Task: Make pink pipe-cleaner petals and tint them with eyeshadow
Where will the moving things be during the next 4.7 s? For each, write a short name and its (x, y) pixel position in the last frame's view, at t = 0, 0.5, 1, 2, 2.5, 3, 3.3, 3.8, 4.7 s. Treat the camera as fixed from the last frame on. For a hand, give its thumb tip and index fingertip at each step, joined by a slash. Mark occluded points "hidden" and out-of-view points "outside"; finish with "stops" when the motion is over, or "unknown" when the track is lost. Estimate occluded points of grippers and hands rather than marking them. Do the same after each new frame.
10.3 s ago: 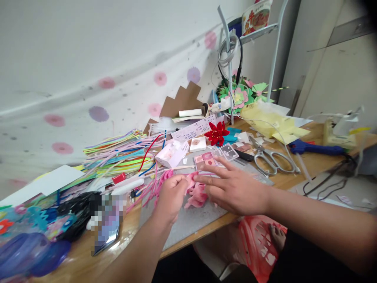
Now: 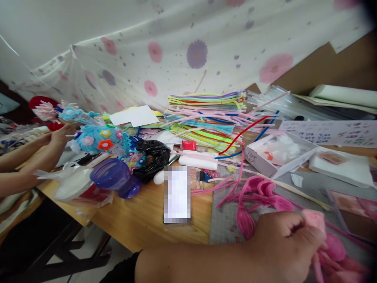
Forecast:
light pink pipe-cleaner petal: (314, 224) (333, 232) (337, 239) (320, 217) (323, 225) (328, 225) (324, 220) (323, 220) (334, 237)
left hand: (324, 233)/(326, 255) (341, 235)/(331, 259) (338, 242)/(343, 272) (322, 223)/(315, 242) (323, 229)/(326, 251) (329, 231)/(329, 254) (326, 227)/(320, 247) (323, 226)/(323, 248) (338, 238)/(335, 263)

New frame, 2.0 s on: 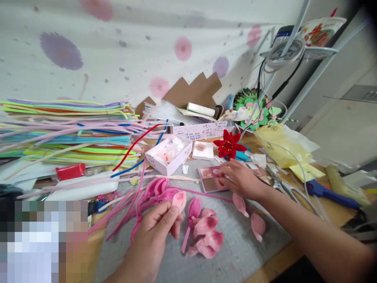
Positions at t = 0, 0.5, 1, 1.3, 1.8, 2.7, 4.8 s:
light pink pipe-cleaner petal: (179, 201) (180, 206) (181, 205) (180, 202) (180, 203) (184, 212) (180, 209)
left hand: (178, 206)/(178, 223) (179, 210)/(181, 227) (180, 209)/(182, 228) (179, 208)/(180, 225) (179, 207)/(181, 225) (184, 212)/(184, 233) (183, 210)/(183, 230)
right hand: (223, 177)/(222, 177) (203, 229)/(197, 222) (210, 207)/(206, 202) (227, 175)/(227, 176) (215, 195)/(209, 189) (201, 232)/(192, 224) unknown

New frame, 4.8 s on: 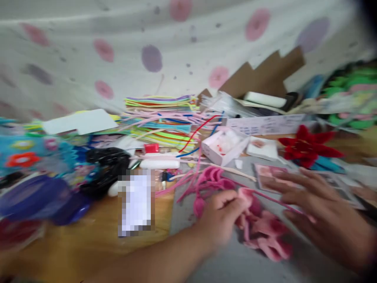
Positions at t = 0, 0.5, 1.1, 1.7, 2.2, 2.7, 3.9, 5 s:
light pink pipe-cleaner petal: (245, 197) (246, 200) (248, 200) (247, 193) (247, 193) (248, 195) (247, 184) (240, 189)
left hand: (249, 199)/(248, 217) (249, 202)/(253, 218) (246, 199)/(248, 217) (245, 196)/(246, 211) (247, 198)/(248, 212) (249, 198)/(251, 213) (246, 193)/(243, 203) (242, 191)/(240, 196)

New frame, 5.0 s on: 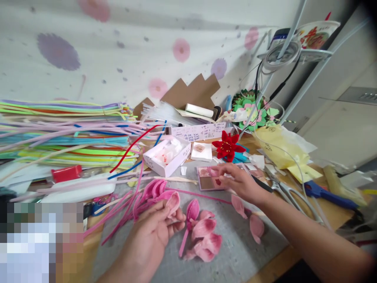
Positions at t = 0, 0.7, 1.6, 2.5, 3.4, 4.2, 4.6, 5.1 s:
light pink pipe-cleaner petal: (173, 204) (170, 209) (166, 209) (163, 216) (161, 213) (159, 214) (159, 217) (159, 224)
left hand: (174, 206)/(172, 212) (173, 209)/(165, 231) (168, 202)/(159, 222) (167, 212)/(156, 231) (165, 210)/(151, 231) (165, 210)/(152, 232) (166, 212)/(153, 234) (169, 216)/(152, 239)
right hand: (220, 178)/(220, 181) (188, 268)/(183, 249) (221, 176)/(221, 176) (188, 267)/(177, 247) (226, 173)/(224, 176) (202, 225)/(192, 211) (189, 262)/(179, 242) (191, 272)/(179, 240)

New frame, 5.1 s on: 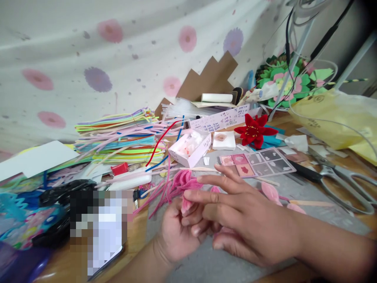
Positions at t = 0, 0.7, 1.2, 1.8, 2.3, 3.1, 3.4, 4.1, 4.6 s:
light pink pipe-cleaner petal: (187, 204) (187, 201) (187, 204) (197, 213) (202, 211) (196, 196) (196, 196) (203, 202) (203, 201)
left hand: (193, 198)/(183, 216) (192, 197)/(182, 214) (190, 199)/(182, 216) (197, 200)/(195, 215) (198, 201)/(201, 218) (191, 191)/(190, 208) (193, 190)/(190, 207) (198, 198)/(198, 214) (198, 196)/(197, 213)
right hand: (217, 243)/(204, 218) (247, 163)/(247, 164) (234, 184)/(228, 177) (230, 248)/(223, 236) (238, 254)/(228, 240) (246, 169)/(243, 164) (246, 169)/(242, 163) (225, 233)/(219, 218) (223, 233)/(218, 220)

